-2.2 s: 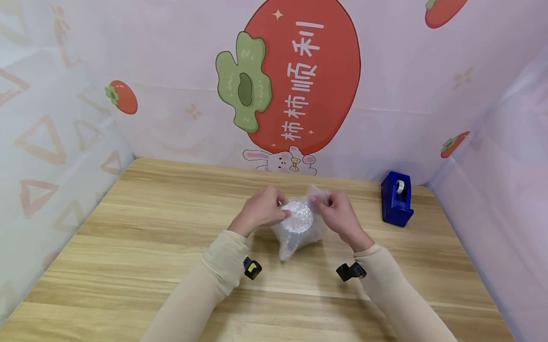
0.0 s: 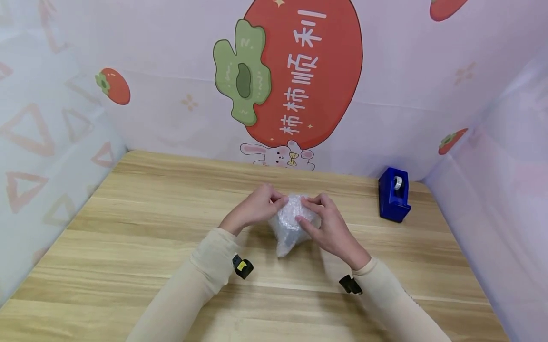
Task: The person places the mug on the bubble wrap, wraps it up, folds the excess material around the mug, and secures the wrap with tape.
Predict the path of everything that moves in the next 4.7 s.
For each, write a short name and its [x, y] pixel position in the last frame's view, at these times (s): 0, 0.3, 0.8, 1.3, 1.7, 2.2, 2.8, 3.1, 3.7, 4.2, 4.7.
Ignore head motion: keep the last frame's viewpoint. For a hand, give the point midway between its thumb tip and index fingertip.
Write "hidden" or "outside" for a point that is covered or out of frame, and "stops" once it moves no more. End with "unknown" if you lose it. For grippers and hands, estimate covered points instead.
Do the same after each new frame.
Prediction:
mug in bubble wrap: [293, 223] [293, 224] [294, 223] [297, 225] [296, 225] [296, 224] [294, 220] [294, 219] [294, 211] stops
left hand: [285, 205] [291, 206] [291, 214] [293, 215] [292, 211] [291, 210] [292, 209] [292, 207] [290, 199] stops
right hand: [296, 210] [296, 211] [295, 212] [302, 214] [303, 214] [302, 218] [298, 219] [297, 218] [297, 211] [303, 214] [327, 211]

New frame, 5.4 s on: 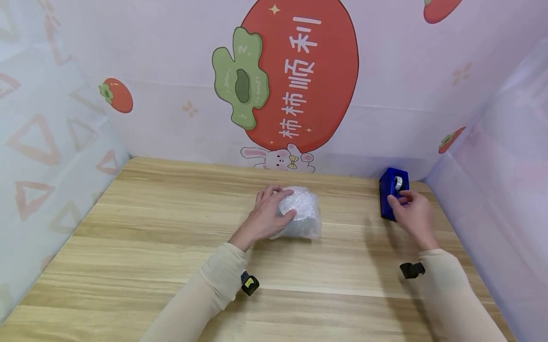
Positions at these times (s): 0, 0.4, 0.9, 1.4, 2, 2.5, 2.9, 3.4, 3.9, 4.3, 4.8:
right hand: [391, 196] [402, 204] [401, 204] [394, 204] [399, 200] [398, 202] [399, 202] [395, 211] [392, 214] [394, 206] [397, 204]

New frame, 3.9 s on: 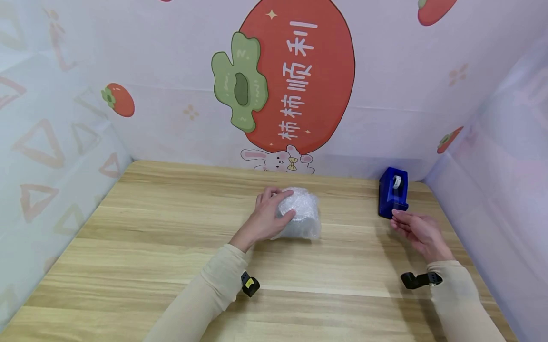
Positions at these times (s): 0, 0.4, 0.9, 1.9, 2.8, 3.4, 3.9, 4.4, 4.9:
right hand: [391, 214] [393, 206] [395, 203] [403, 201] [403, 205] [402, 214] [399, 211] stops

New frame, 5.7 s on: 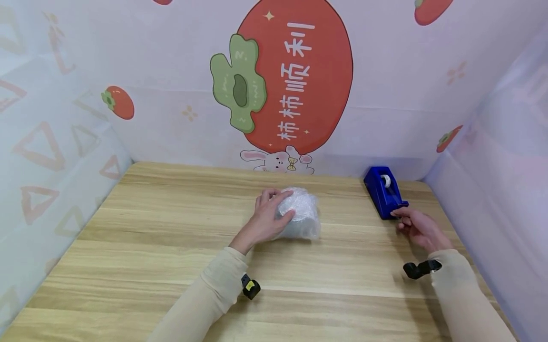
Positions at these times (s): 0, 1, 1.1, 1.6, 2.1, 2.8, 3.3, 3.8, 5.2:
piece of clear tape: [395, 211] [358, 198] [355, 198] [349, 208] [343, 204] [335, 198] [301, 195] [296, 198] [292, 201]
right hand: [392, 213] [353, 203] [350, 204] [349, 217] [369, 215] [328, 203] [300, 200] [297, 201] [294, 204]

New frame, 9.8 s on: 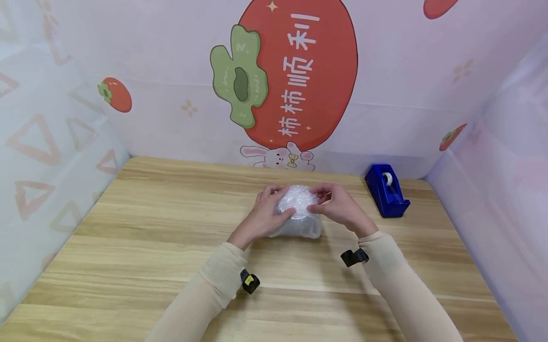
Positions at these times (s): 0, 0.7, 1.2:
mug in bubble wrap: [298, 212] [298, 210] [295, 197]
left hand: [288, 197] [283, 199] [281, 183]
right hand: [305, 203] [309, 202] [307, 187]

